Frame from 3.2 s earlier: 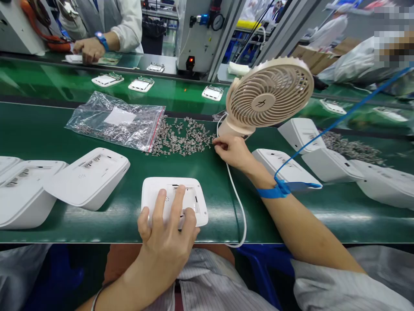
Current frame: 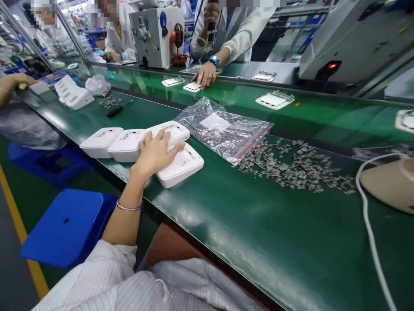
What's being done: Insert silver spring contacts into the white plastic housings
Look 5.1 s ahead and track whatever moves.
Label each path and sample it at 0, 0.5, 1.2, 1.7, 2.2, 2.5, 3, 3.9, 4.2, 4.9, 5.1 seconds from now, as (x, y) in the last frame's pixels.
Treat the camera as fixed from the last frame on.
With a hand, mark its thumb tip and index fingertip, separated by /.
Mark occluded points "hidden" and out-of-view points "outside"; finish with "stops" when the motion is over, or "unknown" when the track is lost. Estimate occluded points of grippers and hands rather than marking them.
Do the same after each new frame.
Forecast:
white plastic housing: hidden (286, 245) (259, 232) (266, 230) (262, 219) (261, 218) (261, 222) (246, 217) (244, 215) stops
white plastic housing: (168, 134) (160, 146) stops
small silver spring contact: hidden hidden hidden hidden hidden hidden hidden hidden (302, 203) (273, 219) (272, 219)
left hand: (186, 145)/(175, 131) (254, 231)/(259, 190) (272, 263)/(254, 216) (268, 264)/(250, 213) (279, 285)/(272, 246) (279, 279)/(280, 244) (279, 277)/(279, 246) (274, 268)/(263, 238) (280, 272)/(260, 238) (284, 272)/(269, 243) (278, 270)/(272, 242)

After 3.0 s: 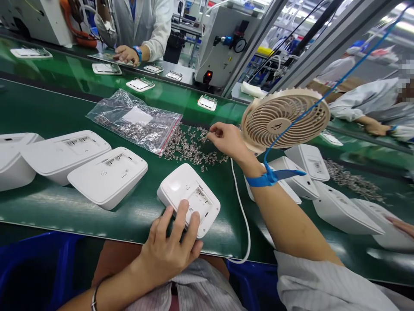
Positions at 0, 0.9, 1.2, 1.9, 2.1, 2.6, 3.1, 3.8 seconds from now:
white plastic housing: (108, 176) (108, 176) (108, 176) (108, 176) (108, 176) (108, 176) (108, 176) (106, 185)
white plastic housing: (188, 200) (174, 202) (171, 204) (170, 202) (170, 203) (170, 202) (171, 202) (173, 215)
small silver spring contact: hidden hidden (204, 176) (191, 195) (191, 195) (193, 197) (194, 196) hidden
left hand: (201, 237)/(197, 214) (197, 233)/(187, 214) (201, 233)/(185, 215) (203, 231)/(192, 215) (200, 232)/(194, 213) (200, 226)/(196, 204) (201, 225)/(196, 203) (119, 199)/(100, 173)
right hand: (211, 135)/(207, 134) (213, 159)/(205, 159) (208, 178)/(202, 180) (198, 195)/(193, 199) (198, 194)/(192, 199) (201, 204)/(192, 199) (197, 195)/(198, 199) (196, 231)/(182, 207)

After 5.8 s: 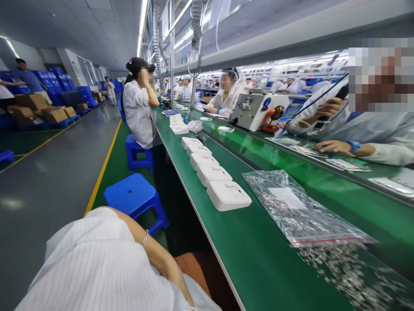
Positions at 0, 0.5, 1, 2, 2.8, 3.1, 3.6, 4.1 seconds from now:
white plastic housing: hidden hidden hidden (291, 297) (287, 287) (287, 288) (292, 293) (260, 267)

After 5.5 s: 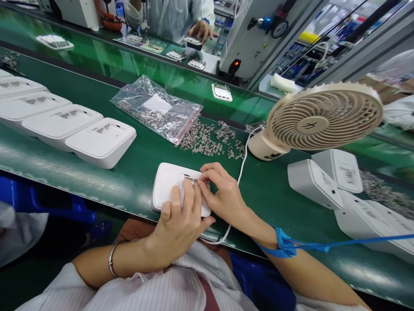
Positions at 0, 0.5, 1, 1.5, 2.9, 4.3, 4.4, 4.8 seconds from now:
white plastic housing: (181, 189) (183, 189) (181, 188) (182, 189) (133, 159) stops
white plastic housing: (314, 183) (314, 183) (314, 183) (314, 183) (238, 182) (204, 199) (196, 183) (189, 187)
small silver spring contact: hidden hidden hidden hidden hidden (226, 154) (228, 152) (219, 201)
left hand: (213, 216)/(198, 185) (214, 211)/(196, 185) (212, 209)/(195, 183) (212, 211)/(196, 183) (191, 200)/(191, 171) (202, 230)/(202, 210) (198, 220)/(198, 195) (207, 218)/(213, 201)
right hand: (203, 180)/(200, 186) (208, 190)/(197, 185) (203, 187)/(197, 190) (205, 185)/(197, 184) (229, 207)/(241, 186) (226, 152)/(228, 154) (228, 151)/(230, 155) (220, 208)/(227, 211)

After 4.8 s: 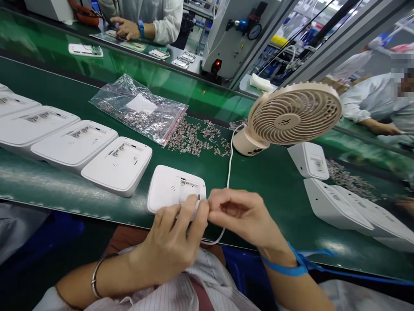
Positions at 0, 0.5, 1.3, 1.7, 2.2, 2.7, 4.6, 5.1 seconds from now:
white plastic housing: (177, 191) (177, 192) (177, 194) (176, 194) (176, 193) (176, 193) (134, 166) (134, 169)
small silver spring contact: (208, 202) (198, 206) (192, 184) (192, 183) (195, 185) (194, 183) hidden hidden
left hand: (197, 220)/(202, 202) (199, 216)/(195, 212) (207, 215)/(197, 203) (206, 214)/(196, 200) (206, 214)/(195, 202) (199, 218)/(195, 199) (160, 193)/(155, 169) (177, 213)/(164, 180)
right hand: (208, 209)/(215, 211) (205, 212)/(199, 218) (198, 183)/(193, 190) (196, 182)/(194, 192) (205, 196)/(194, 188) (199, 181)/(202, 188) unknown

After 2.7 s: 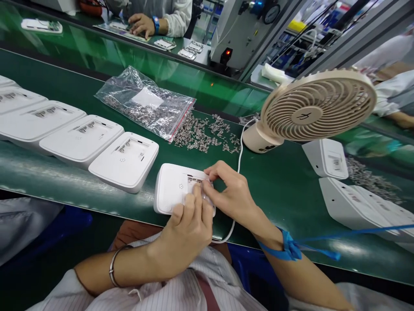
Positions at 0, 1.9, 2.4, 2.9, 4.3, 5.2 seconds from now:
white plastic housing: (184, 190) (141, 162) stops
white plastic housing: (354, 206) hidden hidden (189, 205) (189, 189) (194, 194)
small silver spring contact: hidden hidden hidden hidden (199, 146) (216, 191)
left hand: (207, 216)/(204, 197) (167, 189)/(162, 165) (185, 211)/(173, 177) (188, 237)/(174, 203) (180, 221)/(173, 198) (227, 230)/(209, 194)

